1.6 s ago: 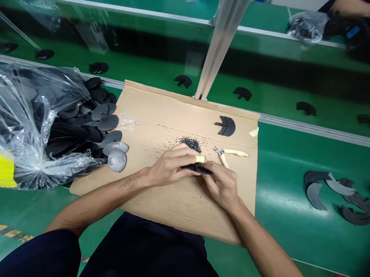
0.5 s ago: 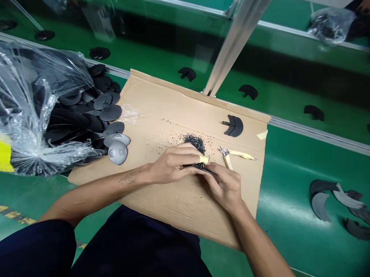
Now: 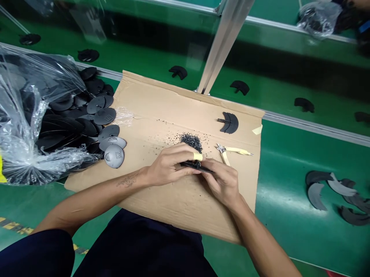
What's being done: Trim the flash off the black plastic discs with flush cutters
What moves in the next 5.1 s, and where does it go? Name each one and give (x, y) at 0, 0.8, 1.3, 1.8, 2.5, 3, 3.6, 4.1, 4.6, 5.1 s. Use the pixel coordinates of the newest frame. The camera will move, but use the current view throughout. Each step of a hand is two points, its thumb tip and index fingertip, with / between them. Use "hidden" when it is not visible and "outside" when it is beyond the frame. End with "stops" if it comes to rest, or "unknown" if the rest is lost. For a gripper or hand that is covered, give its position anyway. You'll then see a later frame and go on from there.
yellow-handled flush cutters: (228, 152) (228, 152) (228, 152) (228, 152) (228, 152) (228, 152) (229, 152) (221, 166) (218, 166) (219, 163)
black plastic disc assembly: (198, 166) (196, 166) (191, 177) (191, 176) (196, 173) (189, 180) (190, 156) (190, 159) (189, 160) (189, 156)
left hand: (201, 170)/(205, 159) (200, 170)/(206, 160) (201, 173)/(202, 169) (201, 171)/(201, 170) (199, 172)/(202, 171) (200, 174)/(198, 173) (198, 160)/(203, 151) (200, 165)/(201, 155) (200, 167)/(201, 158) (199, 163)/(200, 155)
right hand: (201, 168)/(195, 162) (203, 168)/(199, 163) (205, 172)/(201, 171) (204, 170)/(200, 169) (209, 169)/(203, 169) (203, 172)/(199, 170) (221, 160)/(228, 144) (213, 168)/(212, 151) (211, 169)/(210, 154) (211, 165)/(211, 155)

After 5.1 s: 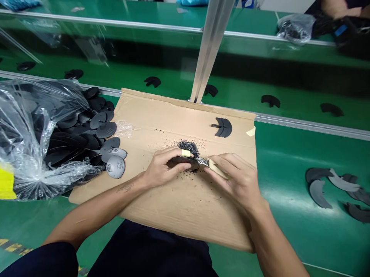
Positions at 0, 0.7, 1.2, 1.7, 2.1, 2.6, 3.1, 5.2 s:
yellow-handled flush cutters: (213, 165) (210, 175) (225, 170) (209, 170) (210, 169) (216, 157) (219, 157) (219, 157)
black plastic disc assembly: (184, 162) (187, 167) (189, 167) (191, 172) (192, 171) (186, 156) (142, 83) (104, 79)
black plastic disc piece with stem: (153, 81) (153, 81) (153, 81) (153, 81) (153, 81) (153, 81) hidden (213, 159)
left hand: (193, 167)/(194, 160) (195, 171)/(193, 163) (189, 164)/(196, 162) (191, 169)/(197, 165) (191, 170)/(199, 165) (190, 159)/(191, 152) (125, 59)/(143, 78) (117, 116)/(114, 114)
right hand: (206, 168)/(205, 159) (199, 171)/(202, 168) (213, 167)/(211, 163) (208, 165)/(205, 161) (214, 162)/(208, 161) (210, 160)/(211, 153) (214, 156)/(214, 151) (204, 152)/(201, 148)

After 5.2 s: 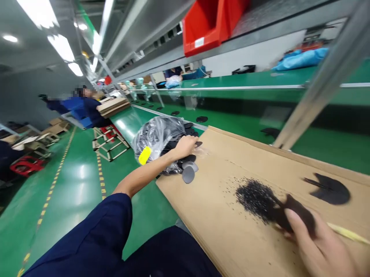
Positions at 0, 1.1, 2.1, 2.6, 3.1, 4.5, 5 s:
black plastic disc piece with stem: (296, 215) (272, 209) (265, 207) (267, 212) (264, 212) (261, 210) (259, 211)
left hand: (199, 146)/(197, 144) (264, 215)/(264, 206) (266, 218)/(272, 207) (265, 215)/(275, 210) (262, 216)/(270, 217) (262, 214)/(270, 221) (260, 222)/(266, 226)
right hand: (282, 204)/(277, 201) (265, 213)/(268, 216) (266, 222)/(262, 216) (263, 219)/(268, 232) (263, 217)/(266, 234) (266, 226)/(258, 217) (265, 227)/(260, 218)

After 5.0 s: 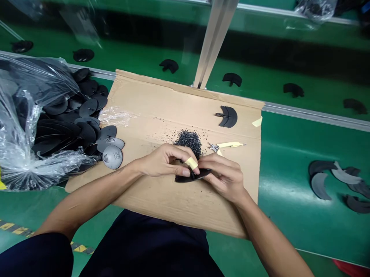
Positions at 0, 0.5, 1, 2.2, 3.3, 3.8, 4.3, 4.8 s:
yellow-handled flush cutters: (221, 147) (221, 147) (221, 147) (222, 151) (212, 161) (212, 158) (214, 160) (210, 180)
black plastic disc piece with stem: (192, 175) (185, 181) (188, 173) (189, 154) (189, 159) (186, 158) (186, 157) (192, 162)
left hand: (194, 175)/(199, 173) (196, 177)/(194, 176) (197, 170)/(196, 167) (190, 156)/(196, 150) (196, 165)/(197, 156) (196, 164)/(200, 152) (195, 161)/(195, 153) (187, 154)/(198, 155)
right hand: (199, 172)/(194, 167) (197, 177)/(196, 177) (199, 169)/(198, 168) (213, 157)/(217, 140) (206, 165)/(206, 153) (207, 159)/(207, 149) (201, 162)/(205, 151) (203, 171)/(201, 164)

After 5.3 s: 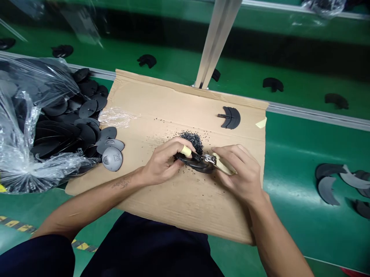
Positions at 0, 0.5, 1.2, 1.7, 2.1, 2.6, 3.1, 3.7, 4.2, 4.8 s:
yellow-handled flush cutters: (219, 163) (215, 163) (215, 165) (214, 159) (216, 153) (219, 150) stops
black plastic disc piece with stem: (195, 163) (195, 165) (194, 165) (193, 164) (187, 148) (165, 61) (166, 63) (153, 64) stops
black plastic disc piece with stem: (147, 60) (147, 60) (147, 60) (147, 60) (147, 60) (147, 60) (147, 60) (144, 12) (206, 157) (207, 162)
black oval plastic disc: (112, 158) (112, 158) (112, 158) (112, 158) (112, 158) (112, 158) (112, 158) (112, 158) (125, 161) (144, 165)
left hand: (183, 155)/(190, 159) (187, 159)/(197, 156) (192, 164)/(198, 158) (193, 167)/(202, 158) (189, 146)/(192, 138) (161, 52)/(169, 60) (155, 65)/(160, 64) (139, 37)/(138, 40) (177, 155)/(175, 150) (147, 155)/(146, 149)
right hand: (214, 157)/(209, 149) (212, 157)/(209, 152) (218, 156)/(211, 155) (214, 154)/(211, 150) (209, 154)/(212, 145) (217, 148)/(216, 142) (220, 149)/(216, 142) (216, 149)/(216, 141) (209, 158)/(202, 145) (203, 158)/(199, 153)

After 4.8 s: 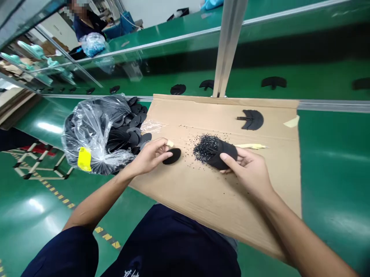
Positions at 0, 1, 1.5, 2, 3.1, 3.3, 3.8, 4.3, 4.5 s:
black plastic disc piece with stem: (223, 155) (218, 159) (215, 161) (215, 164) (210, 166) stops
black oval plastic disc: (171, 155) (201, 153) (210, 163) (211, 164) (205, 160) stops
left hand: (173, 153)/(173, 148) (211, 155)/(212, 147) (213, 157)/(213, 155) (214, 159)/(209, 161) (213, 164)/(217, 155) (212, 163)/(219, 156) (213, 167)/(216, 159) (213, 168)/(216, 159) (214, 168)/(219, 157)
right hand: (220, 152)/(218, 151) (214, 158)/(221, 164) (213, 161)/(218, 164) (212, 162)/(216, 167) (217, 168)/(209, 163) stops

